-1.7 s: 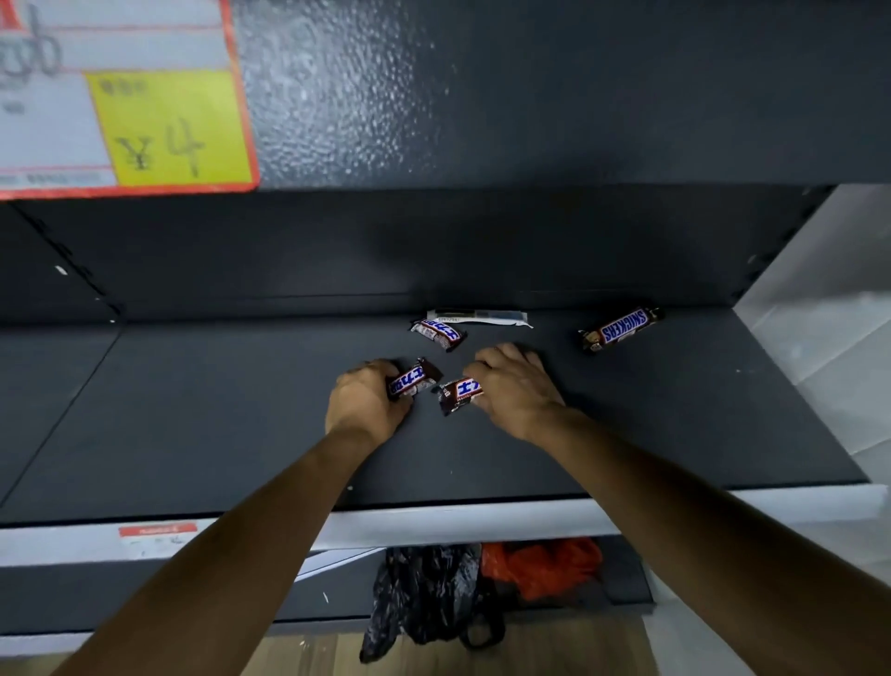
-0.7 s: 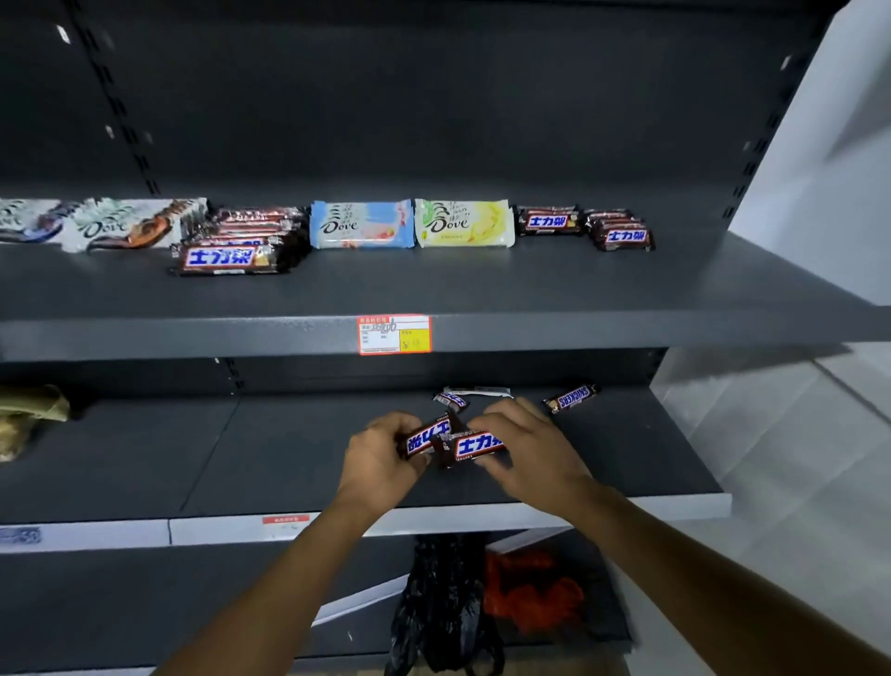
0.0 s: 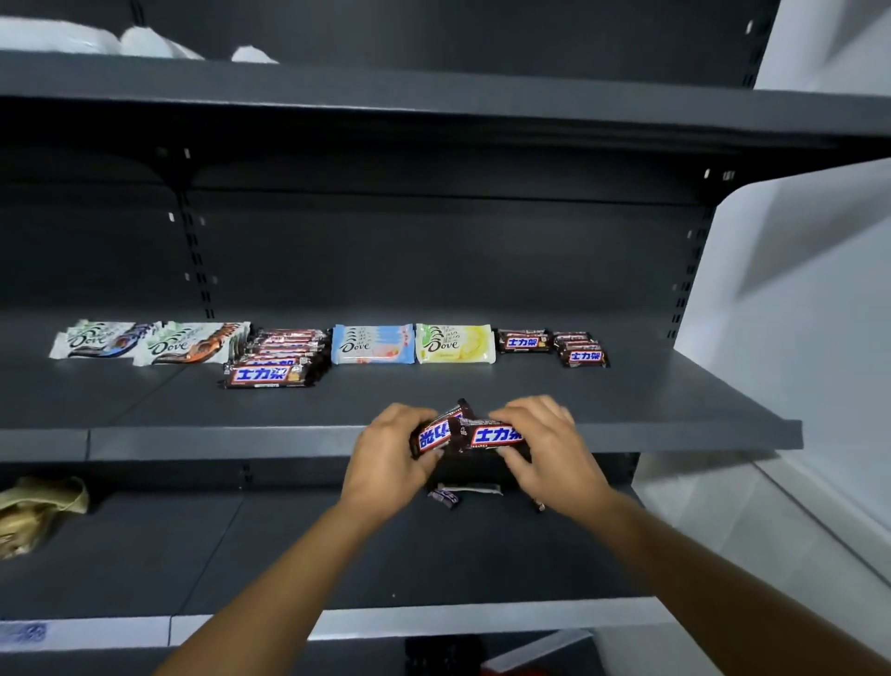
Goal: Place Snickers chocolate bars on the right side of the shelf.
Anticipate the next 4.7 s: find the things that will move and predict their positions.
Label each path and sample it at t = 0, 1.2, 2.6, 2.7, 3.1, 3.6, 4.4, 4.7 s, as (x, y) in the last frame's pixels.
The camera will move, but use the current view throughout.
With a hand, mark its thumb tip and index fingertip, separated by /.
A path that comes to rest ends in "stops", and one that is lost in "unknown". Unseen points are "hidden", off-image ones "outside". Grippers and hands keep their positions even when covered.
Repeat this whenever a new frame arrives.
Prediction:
small Snickers bar: (439, 432) (485, 329) (488, 329) (491, 329) (508, 343) (575, 351) (586, 361) (587, 360)
medium Snickers bar: (494, 435) (532, 352) (527, 346) stops
left hand: (438, 450)/(437, 413) (487, 342)/(480, 325) (485, 321)/(496, 329) (490, 323)/(497, 324) (501, 337)/(501, 337) (499, 338)/(504, 338) stops
right hand: (499, 449)/(492, 413) (541, 359)/(530, 343) (522, 331)/(517, 318) (511, 326)/(509, 317) (505, 351)/(508, 331) (574, 354)/(575, 332) (595, 365)/(592, 343) (595, 366)/(593, 345)

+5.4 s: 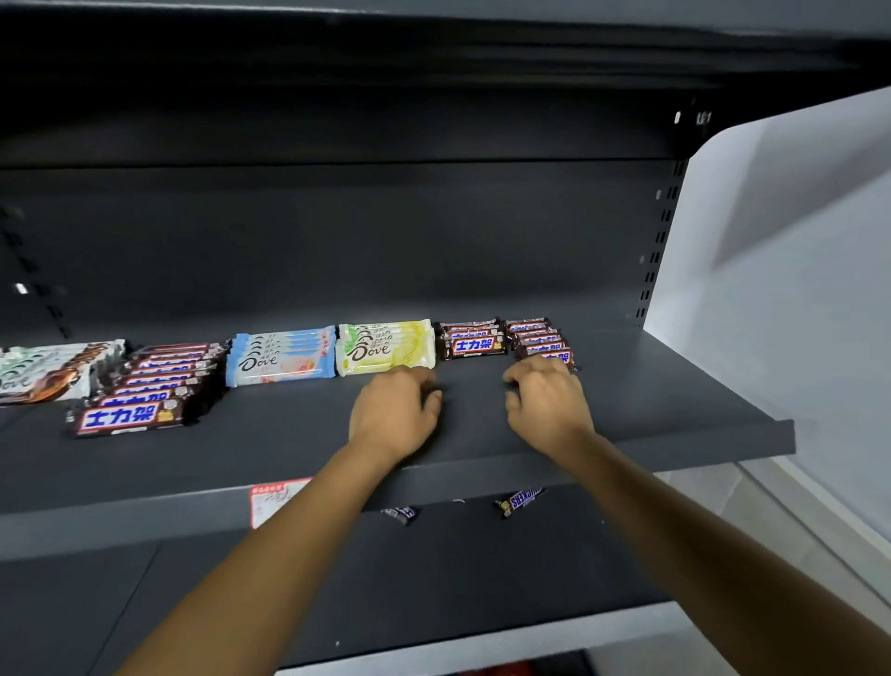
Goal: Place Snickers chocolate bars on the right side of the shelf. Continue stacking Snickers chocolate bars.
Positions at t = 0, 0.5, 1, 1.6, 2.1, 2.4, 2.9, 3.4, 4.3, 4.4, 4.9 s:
small Snickers bar: (401, 514) (401, 514) (401, 514) (401, 514) (405, 512) (409, 520) (416, 557) (413, 599) (343, 507) (333, 494) (271, 413)
long Snickers bar: (519, 500) (519, 500) (519, 500) (519, 500) (521, 500) (518, 502) (489, 547) (461, 582) (393, 569) (375, 521) (315, 394)
left hand: (435, 386)/(434, 377) (428, 484)/(434, 447) (432, 571)/(451, 545) (382, 560)/(397, 515) (389, 527)/(395, 493) (403, 520)/(408, 497) (419, 559)/(420, 538) (413, 610)/(416, 561) (337, 539)/(350, 471) (312, 489)/(307, 410) (286, 428)/(277, 369)
right hand: (511, 386)/(504, 369) (509, 474)/(498, 452) (534, 555)/(520, 536) (525, 551)/(517, 512) (527, 524)/(510, 482) (516, 516)/(502, 494) (494, 554)/(481, 530) (456, 593)/(446, 556) (364, 522)/(345, 517) (355, 484)/(336, 458) (339, 421)/(318, 376)

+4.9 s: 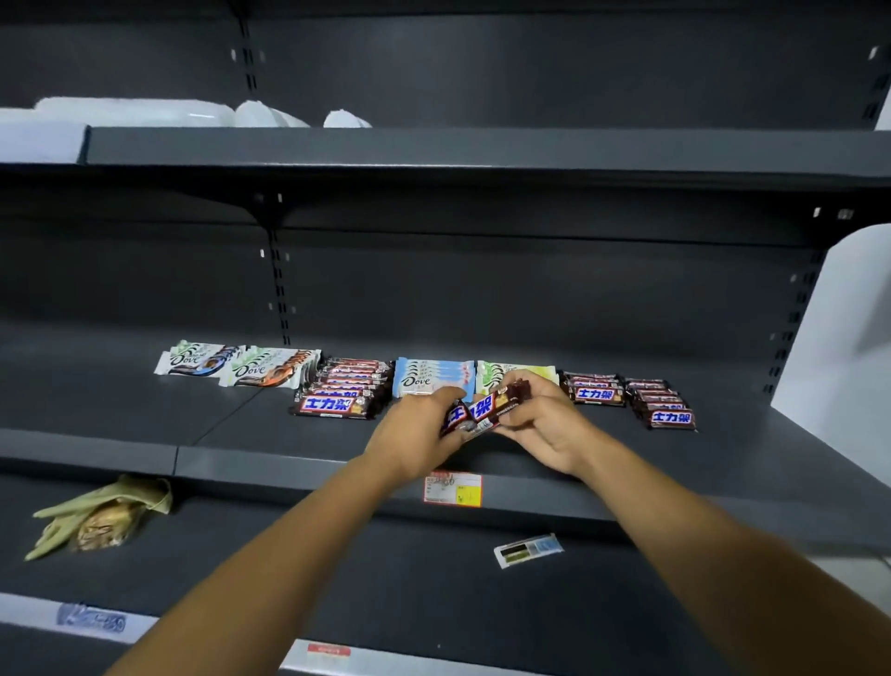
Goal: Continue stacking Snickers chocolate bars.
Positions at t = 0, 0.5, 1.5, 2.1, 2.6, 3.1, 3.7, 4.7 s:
small Snickers bar: (454, 414) hidden hidden hidden (354, 384) (460, 393) (562, 415) (672, 425)
long Snickers bar: (491, 404) (382, 413) (333, 412) (323, 410) stops
left hand: (467, 425)/(462, 383) (333, 457)/(349, 423) (306, 412)/(321, 396) (316, 420)/(318, 392) (366, 367)/(353, 375) (440, 363)/(447, 389) (542, 387)/(548, 412) (601, 417)/(608, 422)
right hand: (504, 428)/(498, 391) (392, 432)/(388, 404) (352, 415)/(358, 394) (340, 404)/(347, 378) (370, 402)/(378, 370) (480, 396)/(474, 377) (568, 422)/(567, 396) (690, 427)/(680, 405)

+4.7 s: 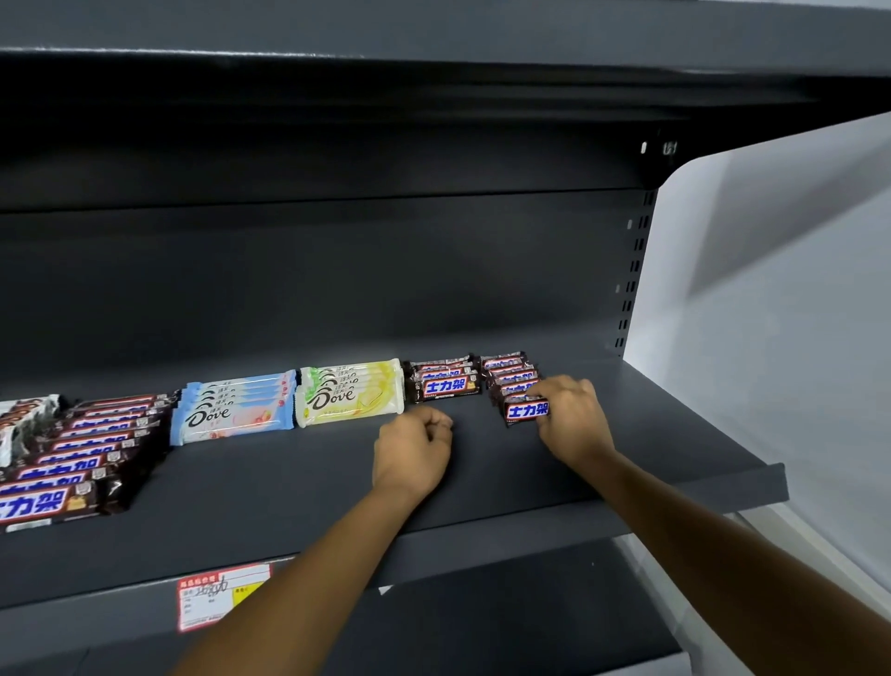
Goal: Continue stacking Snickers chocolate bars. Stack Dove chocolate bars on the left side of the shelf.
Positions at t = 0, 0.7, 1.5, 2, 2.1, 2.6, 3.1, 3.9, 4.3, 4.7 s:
white Dove chocolate bar: (398, 572) (398, 572) (398, 572) (398, 572) (398, 572) (398, 572) (416, 560) (411, 644) outside outside
left hand: (445, 422)/(452, 428) (459, 430)/(465, 432) (404, 581)/(416, 552) (356, 654)/(359, 613) (359, 654)/(360, 611) (393, 636)/(378, 585) (403, 586)/(386, 550) (391, 657)/(400, 639) outside outside
right hand: (545, 410)/(533, 385) (546, 418)/(540, 379) (475, 534)/(470, 517) (446, 650)/(439, 635) (448, 653)/(440, 637) (445, 636)/(438, 611) (439, 613)/(433, 593) (439, 656)/(421, 608) outside/(414, 641) outside/(402, 674)

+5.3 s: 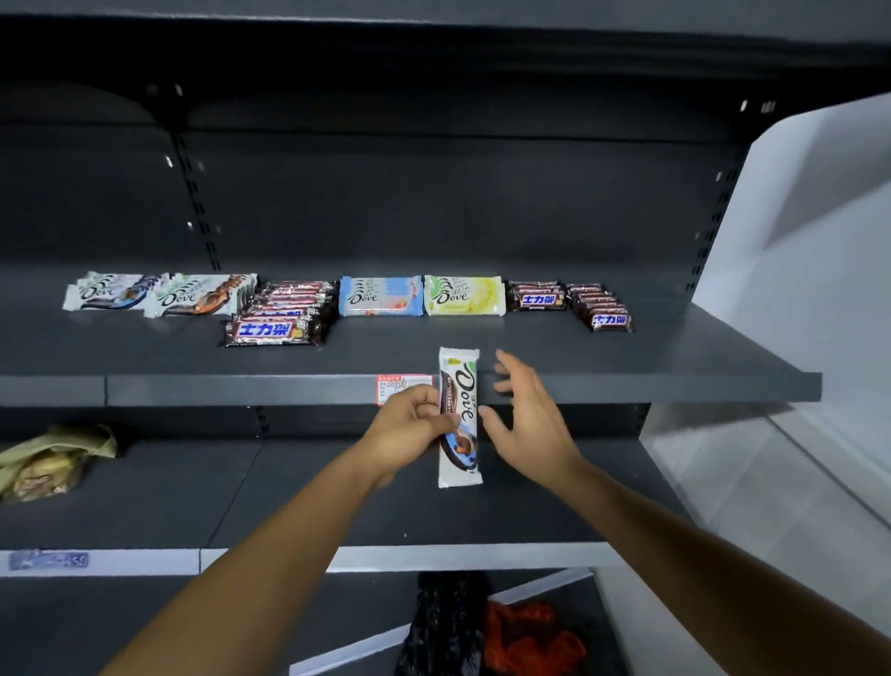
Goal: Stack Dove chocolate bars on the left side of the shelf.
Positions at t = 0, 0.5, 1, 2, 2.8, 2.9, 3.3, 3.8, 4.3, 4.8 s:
white Dove chocolate bar: (459, 417) (424, 326) (316, 303) (124, 293) (101, 299) (102, 301) (113, 301) stops
left hand: (457, 418)/(455, 412) (406, 334)/(393, 314) (315, 323)/(319, 291) (122, 308)/(126, 282) (79, 306)/(102, 283) (82, 306)/(107, 284) (87, 307)/(112, 284) (78, 302)/(67, 274) (100, 300)/(89, 269) (224, 322)/(242, 286)
right hand: (480, 408)/(497, 347) (452, 351)/(447, 310) (347, 323)/(342, 287) (155, 304)/(151, 274) (138, 302)/(137, 284) (131, 305)/(129, 286) (135, 323)/(127, 303) (141, 310)/(131, 288) (154, 302)/(154, 286) (272, 289)/(278, 281)

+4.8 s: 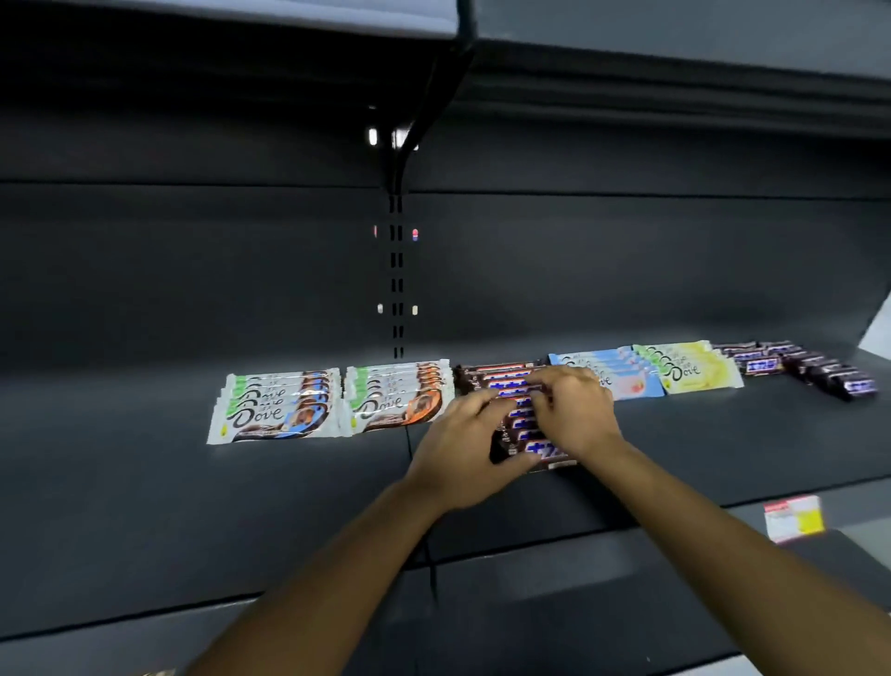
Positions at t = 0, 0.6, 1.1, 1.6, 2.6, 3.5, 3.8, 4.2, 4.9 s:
left hand: (538, 452)/(517, 393) (568, 460)/(523, 384) (564, 460)/(519, 383) (556, 447)/(537, 393) (689, 410)/(652, 373) (794, 411)/(770, 373) (817, 412)/(794, 380) (852, 403)/(814, 370) (841, 393)/(818, 362)
right hand: (536, 390)/(526, 376) (561, 401)/(557, 390) (552, 399)/(548, 390) (562, 431)/(542, 405) (714, 398)/(707, 369) (811, 373)/(800, 360) (845, 391)/(860, 368) (840, 390)/(847, 366) (860, 377)/(855, 364)

